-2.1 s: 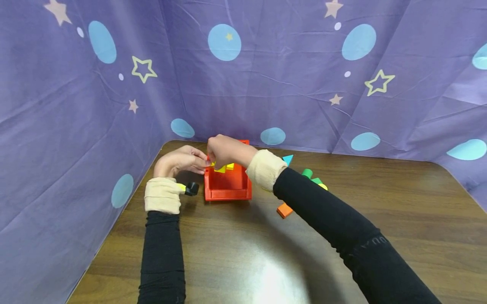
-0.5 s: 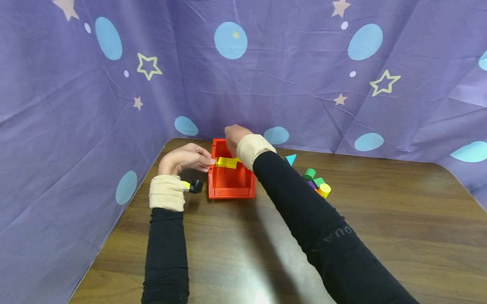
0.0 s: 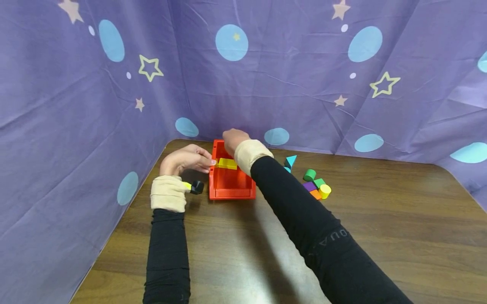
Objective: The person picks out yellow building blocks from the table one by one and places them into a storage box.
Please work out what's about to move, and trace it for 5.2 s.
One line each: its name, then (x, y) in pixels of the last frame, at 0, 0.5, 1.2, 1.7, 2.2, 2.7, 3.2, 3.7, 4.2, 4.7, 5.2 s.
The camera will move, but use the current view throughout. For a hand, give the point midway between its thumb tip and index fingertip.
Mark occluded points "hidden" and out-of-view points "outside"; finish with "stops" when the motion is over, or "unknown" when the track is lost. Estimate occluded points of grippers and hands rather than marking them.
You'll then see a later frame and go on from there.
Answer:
right hand: (224, 147) (222, 148) (221, 150) (223, 153) (224, 154) (224, 156) (220, 154) (238, 138) (260, 134) (268, 152) (270, 171)

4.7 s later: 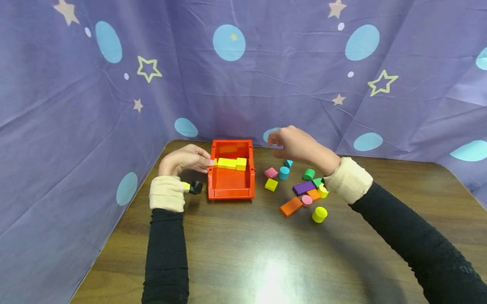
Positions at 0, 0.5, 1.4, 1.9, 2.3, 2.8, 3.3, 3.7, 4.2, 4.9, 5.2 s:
right hand: (266, 152) (268, 171) (265, 185) (264, 189) stops

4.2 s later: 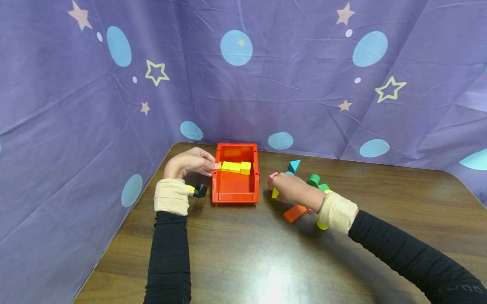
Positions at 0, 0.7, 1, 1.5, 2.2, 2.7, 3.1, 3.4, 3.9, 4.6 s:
flat yellow square block: (275, 193) (276, 193) (277, 193) (278, 190) (280, 167) (271, 155) (258, 150) (250, 149) (238, 148) (226, 155)
right hand: (269, 195) (270, 196) (270, 196) (273, 194) (272, 171) (262, 159) (251, 153) (243, 152) (230, 152) (220, 157)

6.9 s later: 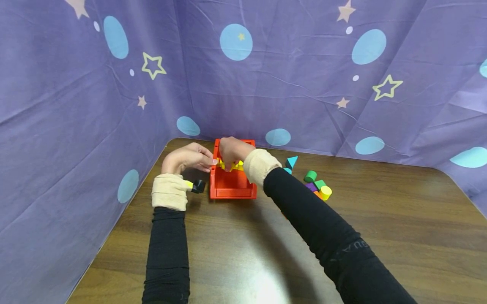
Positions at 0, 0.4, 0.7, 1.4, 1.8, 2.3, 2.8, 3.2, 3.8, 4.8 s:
flat yellow square block: (226, 165) (227, 168) (227, 170) (229, 173) stops
right hand: (221, 166) (221, 169) (219, 171) (219, 172) (219, 173) (218, 174) (218, 174) (218, 173) (218, 169) (257, 139)

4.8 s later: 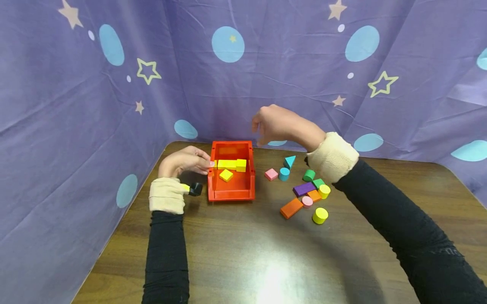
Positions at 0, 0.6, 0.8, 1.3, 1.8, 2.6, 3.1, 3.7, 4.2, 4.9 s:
yellow cylinder block: (324, 192) (324, 192) (324, 192) (324, 192) (324, 192) (324, 192) (324, 192) (324, 192) (324, 191) (326, 179)
right hand: (252, 141) (289, 144) (297, 149) (315, 165) (316, 179) (317, 193) (316, 195) (316, 195) (317, 193) (319, 181)

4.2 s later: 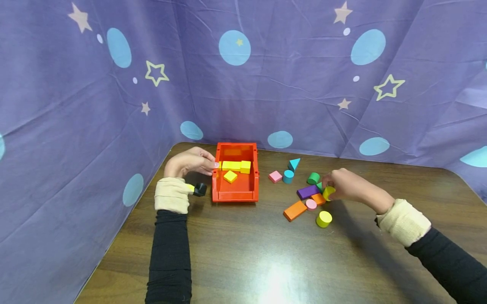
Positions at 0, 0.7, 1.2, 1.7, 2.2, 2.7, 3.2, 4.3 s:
yellow cylinder block: (329, 193) (330, 182) (325, 160) (302, 146) (278, 140) (253, 140) (236, 147) (237, 167)
right hand: (321, 195) (323, 184) (318, 162) (295, 148) (272, 143) (246, 142) (229, 149) (230, 163)

